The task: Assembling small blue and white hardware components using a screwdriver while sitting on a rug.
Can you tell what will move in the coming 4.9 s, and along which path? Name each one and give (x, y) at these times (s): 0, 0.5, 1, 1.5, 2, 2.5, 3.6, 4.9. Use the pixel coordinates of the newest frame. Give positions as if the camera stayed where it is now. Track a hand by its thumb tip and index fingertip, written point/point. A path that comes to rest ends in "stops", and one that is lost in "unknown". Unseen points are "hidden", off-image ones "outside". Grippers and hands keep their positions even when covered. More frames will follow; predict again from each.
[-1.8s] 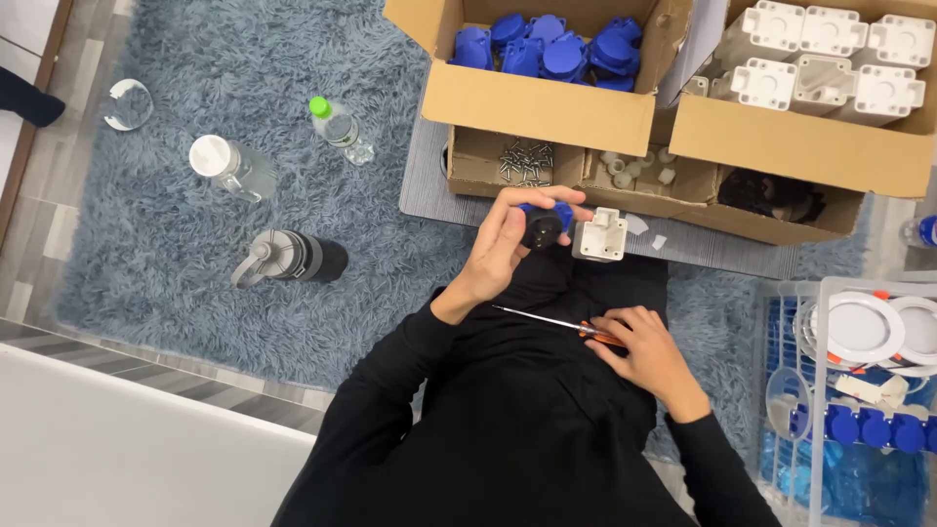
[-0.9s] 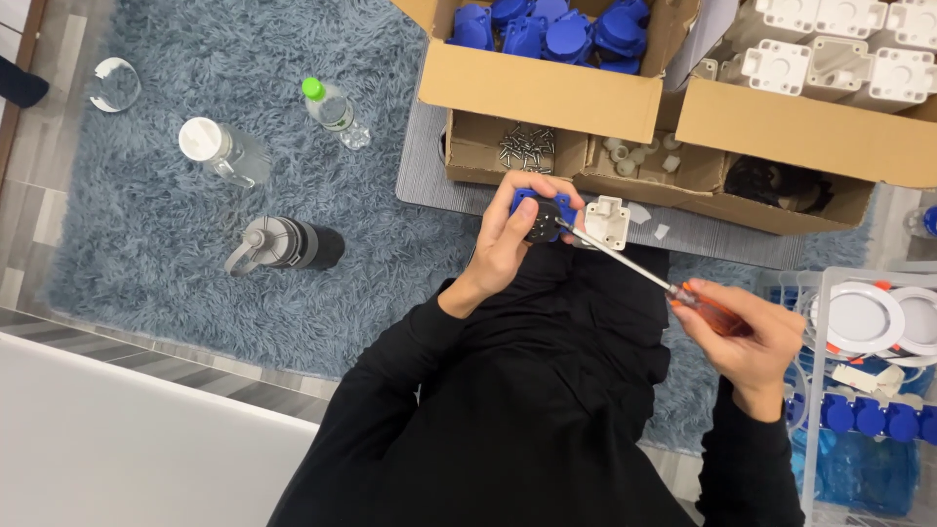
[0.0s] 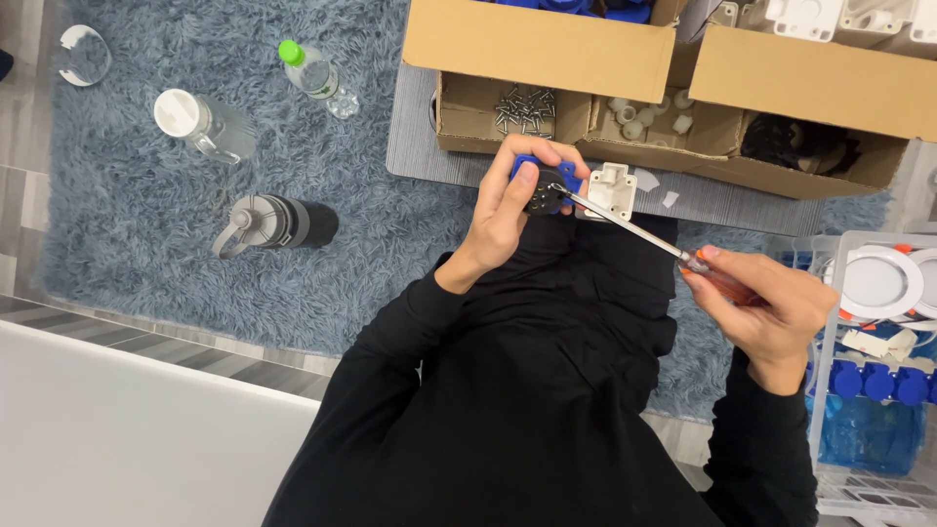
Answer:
blue socket with black core: (546, 187) (551, 187) (544, 198) (536, 194) (535, 190) (536, 172) (536, 177) (535, 164)
orange-handled screwdriver: (678, 253) (681, 254) (670, 263) (655, 263) (653, 259) (653, 250) (643, 262) (645, 247)
left hand: (534, 169)/(551, 161) (540, 165)/(561, 163) (545, 181)/(559, 184) (531, 175)/(547, 179) (531, 169)/(548, 170) (528, 152)/(549, 151) (530, 146)/(558, 162) (534, 133)/(557, 150)
right hand: (695, 269)/(714, 249) (704, 262)/(717, 258) (690, 291)/(700, 260) (665, 284)/(683, 255) (665, 274)/(682, 251) (667, 266)/(683, 242) (651, 273)/(665, 254) (656, 266)/(670, 246)

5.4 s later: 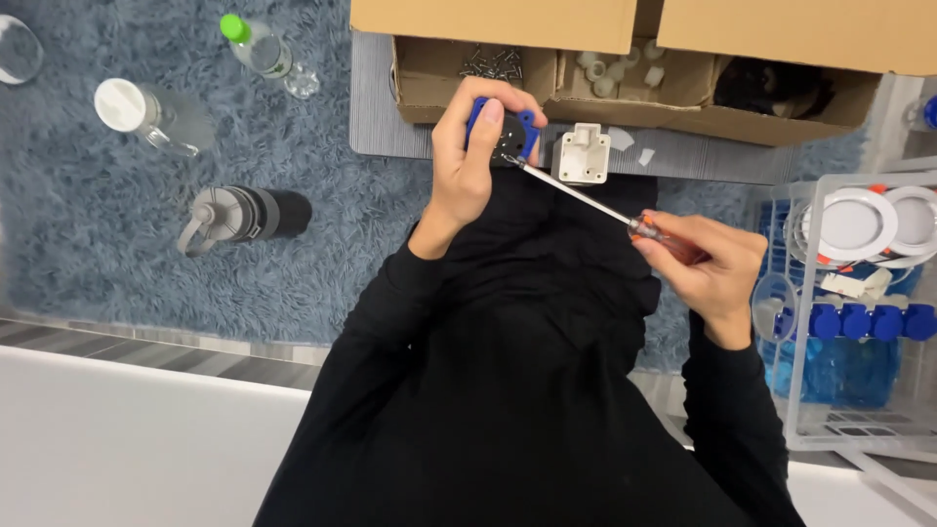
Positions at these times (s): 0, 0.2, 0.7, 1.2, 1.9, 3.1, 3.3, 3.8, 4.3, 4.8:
blue socket with black core: (504, 133) (507, 128) (512, 126) (514, 131) (507, 117) (513, 136) (518, 154) (560, 218) (572, 231) (572, 224)
orange-handled screwdriver: (625, 221) (627, 219) (640, 224) (631, 236) (608, 228) (560, 255) (555, 261) (563, 279) stops
left hand: (499, 110)/(520, 108) (505, 105)/(522, 103) (500, 91)/(529, 105) (510, 94)/(535, 111) (504, 82)/(527, 100) (502, 101)/(535, 81) (512, 132)/(551, 122) (579, 234)/(594, 201) (573, 199)/(607, 207) (559, 183)/(587, 215)
right hand: (642, 239)/(654, 214) (642, 239)/(653, 212) (648, 225)/(662, 212) (628, 237)/(641, 216) (601, 242)/(610, 220) (566, 262)/(567, 248) (561, 269)/(562, 249) (560, 243)/(611, 194) (546, 241)/(601, 200) (649, 234)/(606, 207)

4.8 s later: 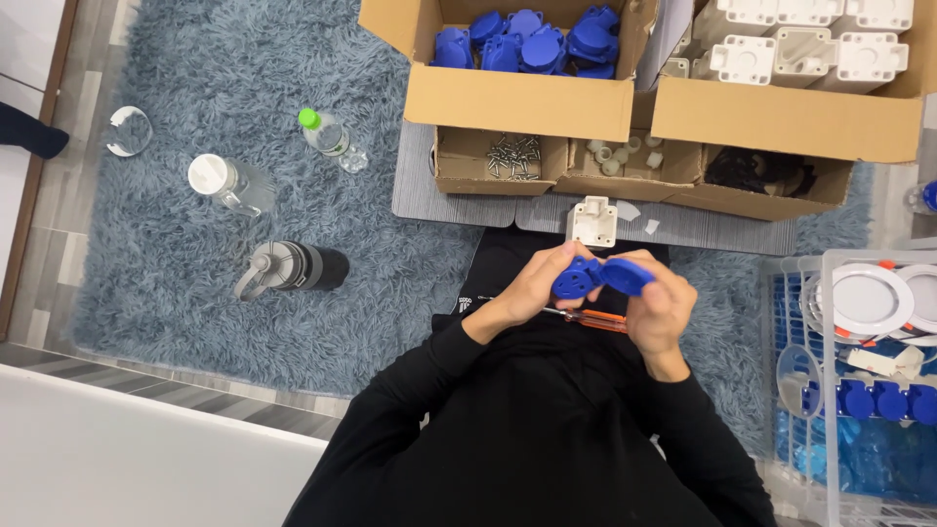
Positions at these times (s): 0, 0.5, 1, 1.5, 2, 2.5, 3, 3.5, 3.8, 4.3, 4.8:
blue socket with black core: (583, 278) (582, 274) (584, 269) (595, 270) (599, 262) (594, 266) (586, 271) stops
left hand: (569, 242)/(596, 270) (572, 241)/(603, 261) (587, 273)/(605, 243) (606, 302)/(609, 224) (599, 288)/(605, 247) (588, 277)/(599, 239) (571, 271)/(582, 240) (577, 297)/(582, 249) (570, 273)/(582, 237) (578, 296)/(586, 262) (576, 284)/(582, 239)
right hand: (653, 287)/(614, 264) (648, 289)/(608, 261) (574, 296)/(610, 245) (623, 267)/(622, 244) (627, 269)/(625, 241) (615, 278)/(627, 244) (601, 288)/(606, 268) (605, 284)/(610, 255) (605, 286)/(612, 266) (607, 283)/(608, 253) (599, 286)/(610, 265)

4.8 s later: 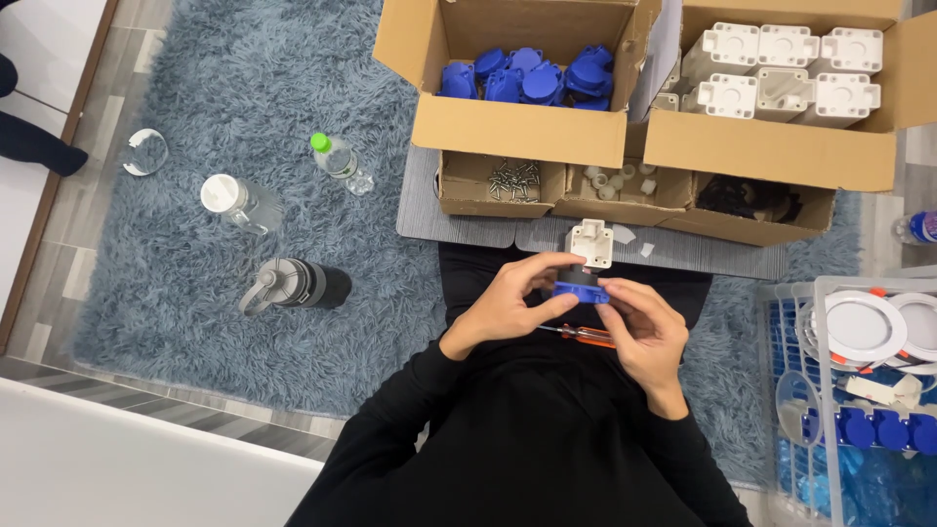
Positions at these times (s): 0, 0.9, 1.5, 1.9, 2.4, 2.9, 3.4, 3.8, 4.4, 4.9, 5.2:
blue socket with black core: (580, 287) (585, 270) (540, 51) hidden hidden hidden hidden hidden hidden hidden hidden
white plastic housing: (590, 244) (590, 244) (587, 245) (588, 254) (567, 246) stops
small translucent plastic piece: (646, 249) (646, 249) hidden hidden hidden hidden (654, 261) (642, 245) (601, 244) (594, 250) (592, 240)
left hand: (576, 302)/(581, 259) (575, 291)/(593, 270) (535, 129)/(540, 98) (532, 239)/(536, 220) (573, 273)/(561, 222) (580, 264)/(569, 222) (578, 263)/(565, 226) (578, 265)/(565, 227) (579, 268)/(566, 229) (580, 270)/(565, 229) (579, 266)/(560, 222)
right hand: (597, 305)/(608, 285) (607, 298)/(624, 269) (579, 274)/(591, 245) (577, 276)/(587, 271) (600, 271)/(616, 246) (637, 260)/(640, 247) (660, 253)/(655, 255) (642, 244)/(642, 237) (605, 243)/(607, 237) (600, 247)/(601, 244) (601, 240)/(597, 239)

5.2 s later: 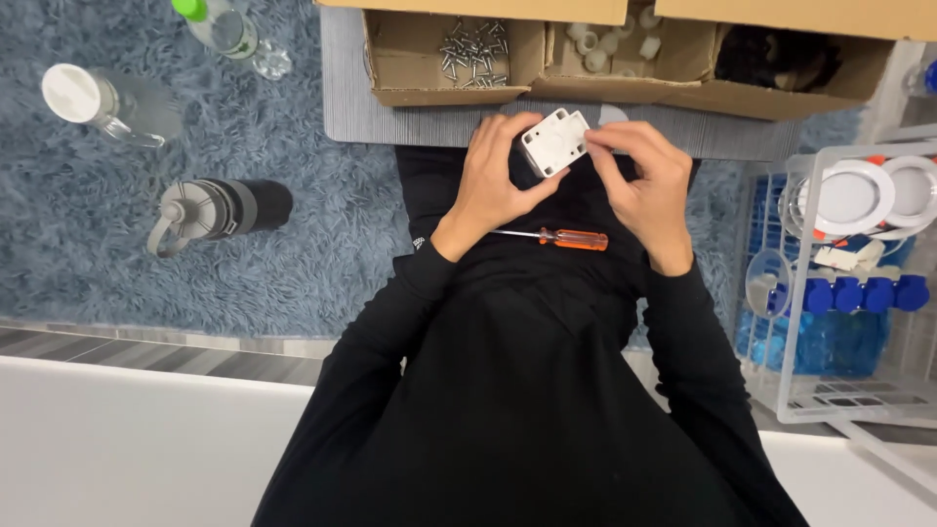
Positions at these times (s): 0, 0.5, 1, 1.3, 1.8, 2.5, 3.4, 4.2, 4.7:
left hand: (563, 169)/(540, 114) (556, 173)/(537, 120) (558, 172)/(537, 122) (556, 173)/(537, 121) (561, 172)/(543, 121) (556, 183)/(555, 118) (557, 185)/(556, 119) (545, 191)/(553, 126) (544, 191)/(555, 126)
right hand: (593, 138)/(588, 137) (565, 137)/(557, 117) (569, 132)/(560, 118) (567, 131)/(557, 115) (571, 122)/(553, 118) (575, 126)/(561, 128) (577, 130)/(565, 132) (583, 138)/(569, 124) (581, 140)/(567, 127)

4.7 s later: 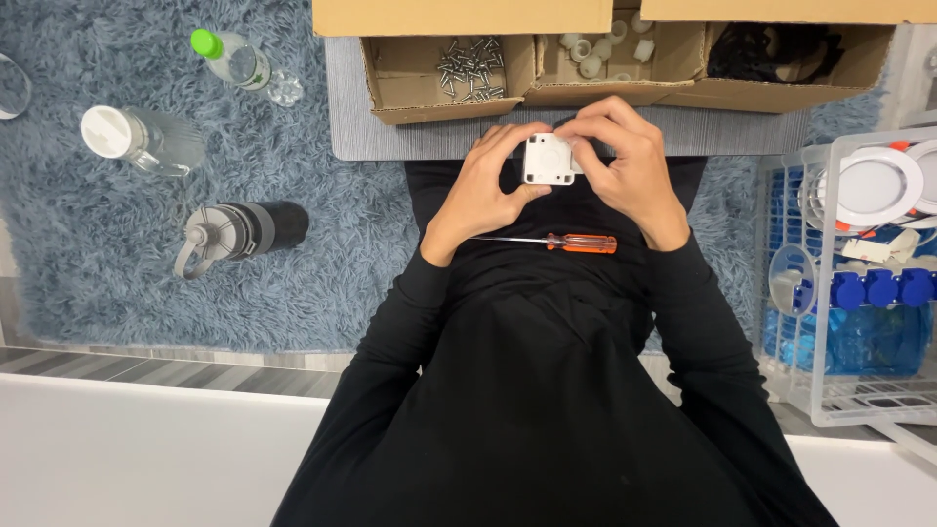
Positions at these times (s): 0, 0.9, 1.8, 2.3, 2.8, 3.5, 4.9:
white plastic housing: (550, 160) (543, 179) (550, 157) (541, 164) stops
left hand: (543, 196)/(549, 131) (555, 208)/(540, 144) (556, 188)/(541, 135) (558, 180)/(536, 143) (560, 181)/(538, 144) (559, 182)/(539, 144) (549, 185)/(535, 144)
right hand: (576, 143)/(561, 132) (603, 146)/(602, 133) (562, 152)/(551, 142) (548, 148)/(539, 138) (548, 151)/(539, 143) (549, 153)/(542, 146) (544, 144)/(534, 130)

